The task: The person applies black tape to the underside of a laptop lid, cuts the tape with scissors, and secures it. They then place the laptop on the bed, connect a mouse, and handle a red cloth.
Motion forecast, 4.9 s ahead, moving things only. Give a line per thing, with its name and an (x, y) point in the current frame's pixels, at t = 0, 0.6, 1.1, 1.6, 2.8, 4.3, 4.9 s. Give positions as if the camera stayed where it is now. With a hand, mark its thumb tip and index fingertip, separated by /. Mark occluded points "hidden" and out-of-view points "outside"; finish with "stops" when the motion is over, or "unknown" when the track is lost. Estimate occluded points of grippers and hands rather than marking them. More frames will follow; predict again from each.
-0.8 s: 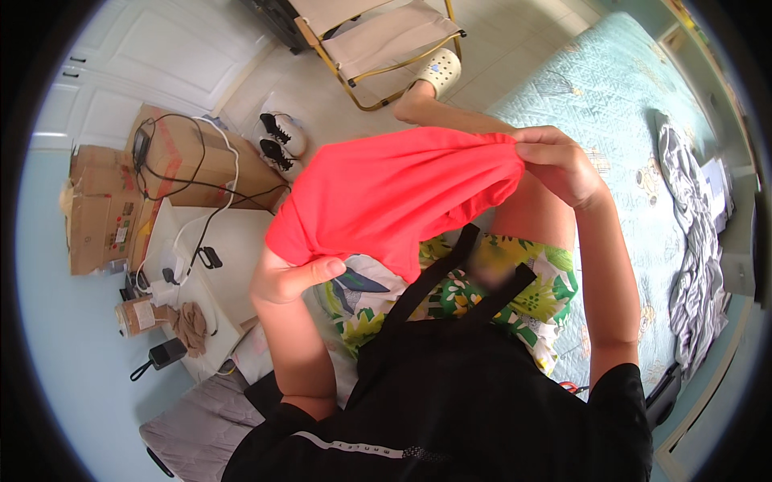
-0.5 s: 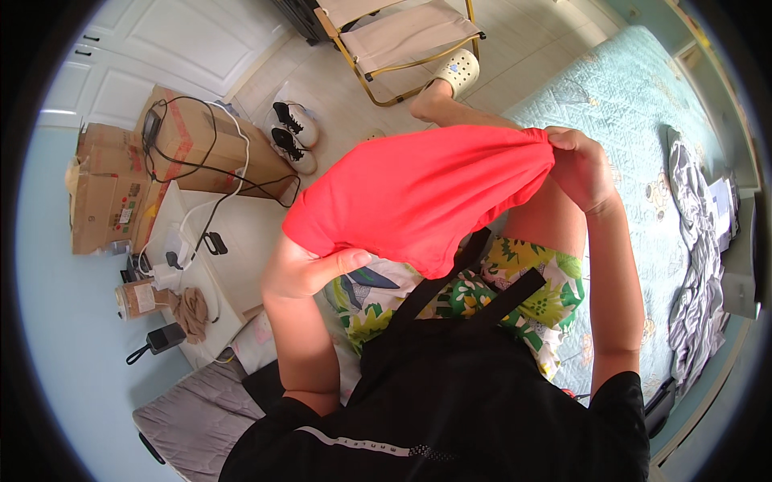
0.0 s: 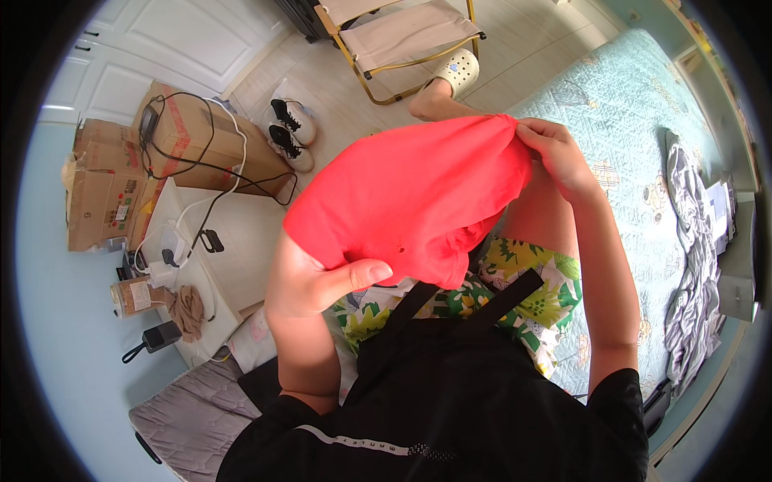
red cloth: (408, 196) (410, 198) (473, 216) (439, 212) (493, 174) (506, 179) (498, 180)
left hand: (389, 272)/(372, 183) (395, 288)/(386, 205) (495, 270)/(456, 89) (234, 224)/(281, 169) (332, 94)/(389, 84) (440, 177)/(446, 154) (428, 158)/(438, 155)
right hand: (521, 124)/(505, 132) (516, 126)/(501, 131) (480, 177)/(447, 176) (567, 175)/(552, 187) (638, 165)/(607, 131) (569, 134)/(560, 136) (571, 142)/(572, 145)

